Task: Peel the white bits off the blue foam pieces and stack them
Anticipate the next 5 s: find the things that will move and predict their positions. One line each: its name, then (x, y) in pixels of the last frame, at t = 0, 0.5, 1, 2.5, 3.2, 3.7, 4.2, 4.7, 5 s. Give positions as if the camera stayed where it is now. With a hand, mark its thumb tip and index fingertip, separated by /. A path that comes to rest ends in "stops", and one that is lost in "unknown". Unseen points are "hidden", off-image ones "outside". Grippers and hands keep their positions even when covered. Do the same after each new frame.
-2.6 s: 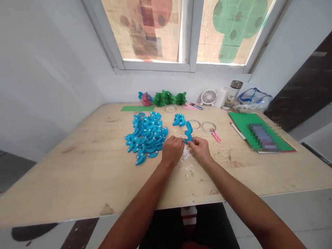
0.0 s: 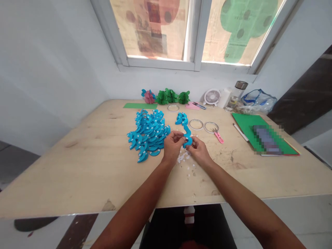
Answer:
left hand: (186, 138)/(183, 136) (186, 138)/(183, 136) (186, 139)/(183, 137) (184, 141)/(186, 140) (186, 140)/(187, 142) (188, 141)/(188, 142) (182, 141)/(183, 142) (184, 138)/(186, 135) (183, 138)/(185, 137)
right hand: (186, 147)/(186, 143) (186, 147)/(186, 144) (188, 145)/(186, 145) (192, 141)/(191, 143) (191, 142)/(189, 144) (191, 142)/(189, 144) (192, 141)/(190, 142) (192, 142)/(190, 143) (190, 143)/(188, 144)

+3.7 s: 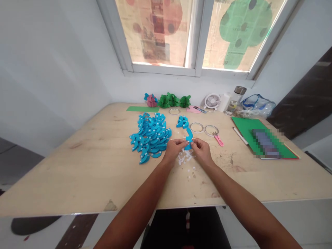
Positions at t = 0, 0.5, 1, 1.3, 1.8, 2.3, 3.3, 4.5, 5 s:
left hand: (189, 143)/(188, 144) (183, 143)/(184, 144) (185, 140)/(187, 137) (184, 141)/(185, 139) (188, 143)/(189, 142) (177, 138)/(178, 135) (182, 148)/(185, 150) (187, 141)/(186, 143) (190, 142)/(188, 143)

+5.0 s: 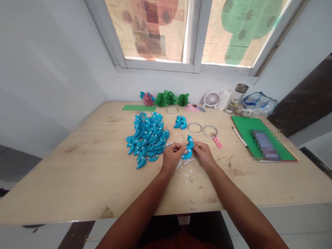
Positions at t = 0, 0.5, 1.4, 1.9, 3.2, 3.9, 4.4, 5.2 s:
joined curved blue foam pieces: (189, 149) (188, 149) (187, 150) (187, 150) (189, 151) (189, 152) (188, 154) (186, 162)
left hand: (187, 147)/(186, 148) (185, 148)/(184, 149) (184, 147)/(184, 150) (184, 148)/(184, 151) (188, 152)/(188, 147) (188, 154)/(187, 150) (183, 148)/(183, 142) (184, 156)/(185, 149)
right hand: (190, 145)/(187, 147) (190, 145)/(186, 148) (189, 146)/(186, 149) (190, 145)/(188, 152) (191, 146)/(191, 150) (190, 147)/(190, 151) (189, 149)/(187, 153) (186, 156)/(185, 161)

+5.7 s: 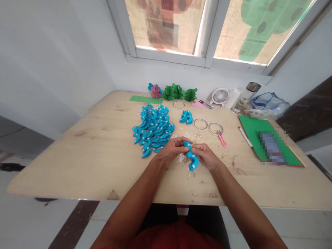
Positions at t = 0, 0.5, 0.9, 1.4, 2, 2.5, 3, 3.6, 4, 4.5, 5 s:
left hand: (189, 150)/(191, 144) (188, 150)/(189, 145) (188, 150)/(189, 145) (186, 146)/(189, 144) (190, 147)/(190, 141) (188, 143)/(188, 139) (187, 141)/(187, 139) (185, 138)/(187, 135) (187, 141)/(186, 137) (190, 143)/(188, 140) (189, 144)/(191, 144)
right hand: (191, 151)/(189, 155) (191, 151)/(188, 154) (191, 151)/(188, 154) (191, 152)/(190, 154) (191, 150)/(189, 154) (189, 148)/(188, 153) (189, 148)/(188, 152) (190, 147)/(189, 151) (190, 148)/(187, 151) (190, 146)/(188, 151) (193, 143)/(191, 147)

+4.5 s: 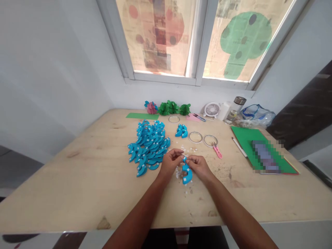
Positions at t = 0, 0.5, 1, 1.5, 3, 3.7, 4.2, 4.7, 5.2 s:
joined curved blue foam pieces: (187, 170) (188, 165) (188, 165) (188, 167) (188, 168) (187, 167) (190, 164) (187, 165) (187, 165)
left hand: (185, 157)/(184, 154) (185, 158)/(187, 158) (185, 158)/(188, 158) (184, 158)/(187, 159) (184, 159)/(185, 162) (182, 159)/(184, 160) (180, 158)/(181, 160) (187, 157)/(185, 158) (187, 160)/(185, 159)
right hand: (185, 160)/(184, 165) (188, 157)/(187, 161) (188, 158)/(186, 161) (187, 161)/(185, 163) (188, 160)/(188, 164) (187, 161)/(187, 165) (190, 156)/(189, 160) (188, 159)/(185, 161) (187, 159)/(185, 162)

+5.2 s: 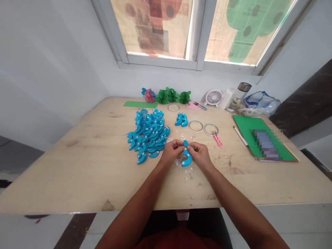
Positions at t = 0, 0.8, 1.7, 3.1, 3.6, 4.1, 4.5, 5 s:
joined curved blue foam pieces: (187, 154) (186, 155) (185, 145) (187, 142) (186, 142) (186, 142) (186, 142) (191, 139)
left hand: (187, 148)/(184, 147) (187, 146)/(184, 146) (185, 146)/(181, 143) (185, 148)/(187, 147) (184, 148)/(186, 149) (184, 148)/(186, 148) (185, 148)/(186, 149) (180, 146)/(180, 147)
right hand: (187, 147)/(185, 150) (187, 148)/(185, 151) (188, 147)/(186, 149) (188, 149)/(187, 150) (188, 150)/(186, 150) (188, 149)/(186, 150) (188, 149)/(187, 151) (192, 144)/(192, 145)

